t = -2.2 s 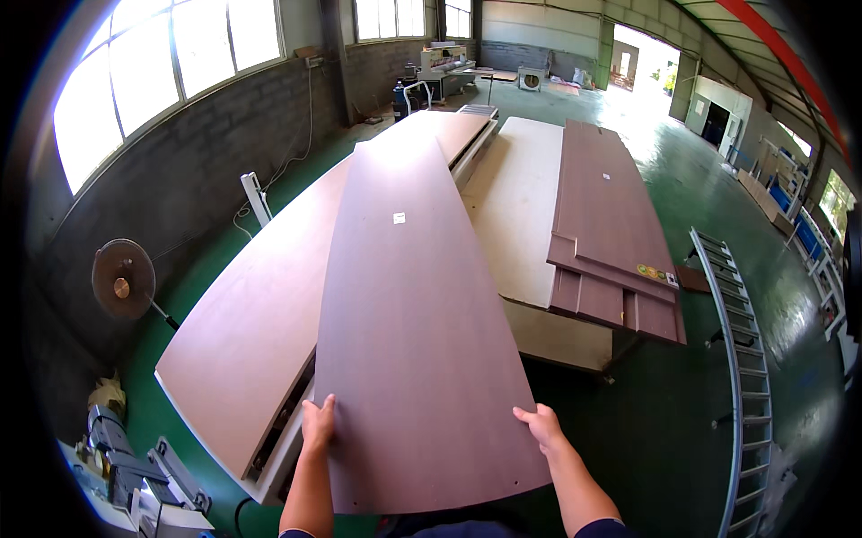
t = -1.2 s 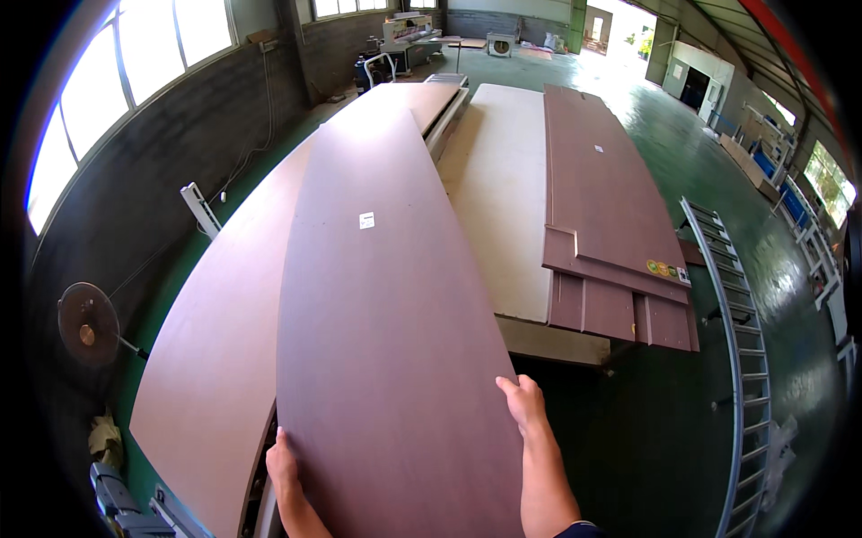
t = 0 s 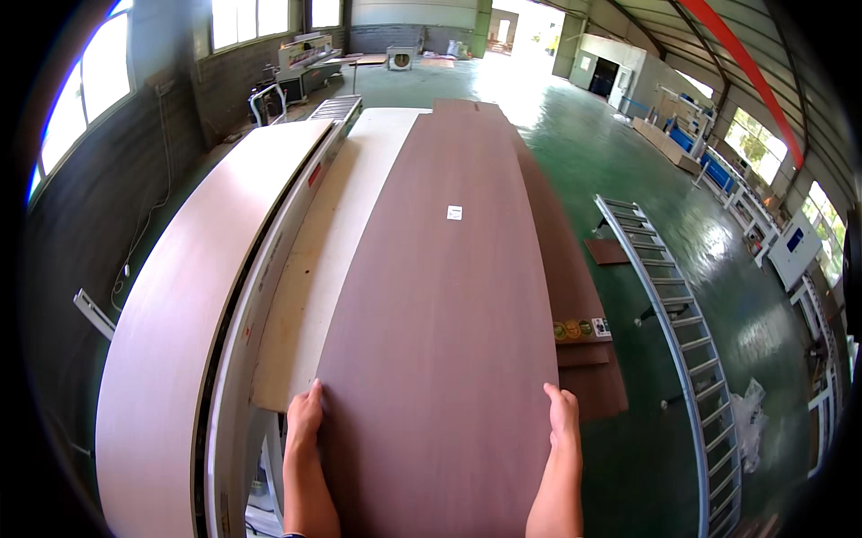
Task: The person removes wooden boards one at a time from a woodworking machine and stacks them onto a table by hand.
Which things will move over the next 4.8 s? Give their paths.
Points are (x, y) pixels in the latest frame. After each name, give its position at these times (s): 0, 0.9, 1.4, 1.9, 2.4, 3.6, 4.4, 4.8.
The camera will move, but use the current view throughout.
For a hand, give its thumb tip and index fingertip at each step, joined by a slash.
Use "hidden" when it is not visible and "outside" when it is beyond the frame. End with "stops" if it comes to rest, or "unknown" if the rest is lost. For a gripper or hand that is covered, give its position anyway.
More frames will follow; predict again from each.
long brown board with white label: (448, 262) (484, 242) (499, 220) (502, 207) (500, 203) hidden hidden hidden
left hand: (315, 380)/(318, 394) (358, 437)/(341, 451) (410, 433)/(376, 421) (437, 442)/(404, 392) (451, 381)/(422, 334) outside unknown
right hand: (548, 380)/(552, 397) (554, 471)/(563, 465) (575, 446)/(596, 427) (577, 428)/(595, 402) (576, 375)/(591, 355) (375, 527)/(365, 517) outside (225, 526)/(223, 521)

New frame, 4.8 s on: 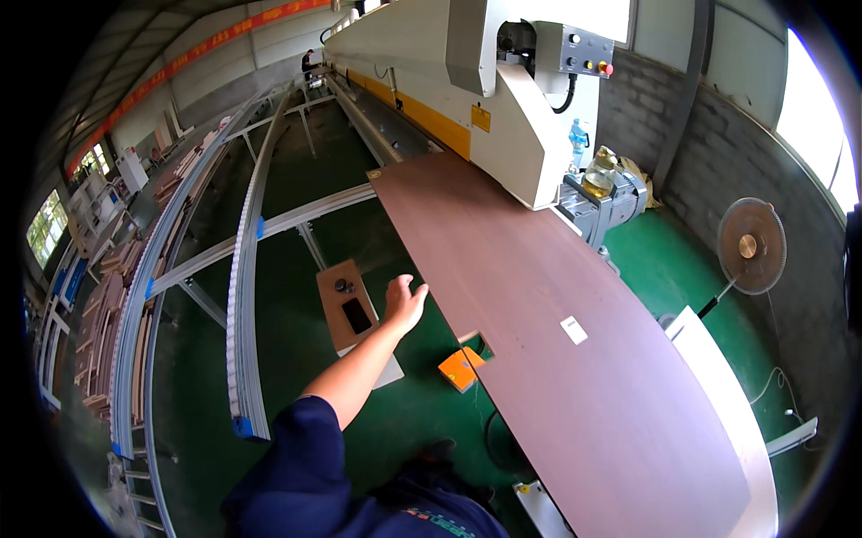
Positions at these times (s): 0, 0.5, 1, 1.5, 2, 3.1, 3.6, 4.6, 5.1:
long brown board with square notch: (552, 330) (554, 323) (593, 368) (596, 428) (665, 478) hidden hidden hidden hidden
left hand: (424, 287)/(409, 278) (428, 235)/(414, 220) (417, 216)/(404, 205) (428, 220)/(413, 229) (459, 295)/(450, 307) outside (607, 524)/(593, 509) (628, 526)/(610, 523) (635, 532)/(614, 524)
right hand: outside outside outside (524, 527)/(521, 514) (523, 460)/(524, 449) outside outside outside outside

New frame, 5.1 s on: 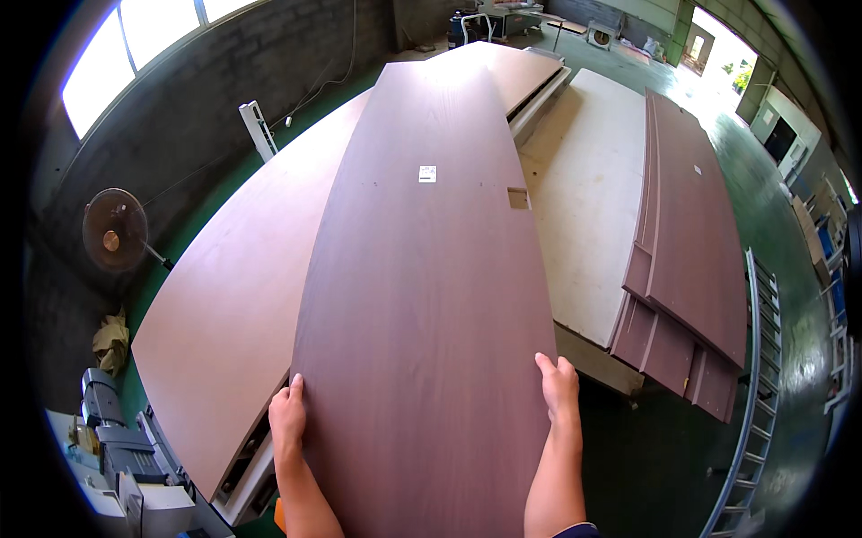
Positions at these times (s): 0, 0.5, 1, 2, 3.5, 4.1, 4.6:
long brown board with square notch: (427, 235) (454, 237) (569, 201) (681, 244) (692, 224) (713, 206) (711, 201)
left hand: (295, 377)/(300, 400) (301, 380)/(311, 400) (369, 330)/(377, 345) (552, 285)/(541, 302) (581, 306)/(556, 316) (626, 261)/(611, 259) (639, 246)/(623, 243)
right hand: (542, 355)/(544, 362) (553, 365)/(552, 372) (634, 359)/(635, 378) (702, 368)/(694, 379) (672, 446)/(683, 446) (706, 369)/(715, 362) (714, 354)/(723, 348)

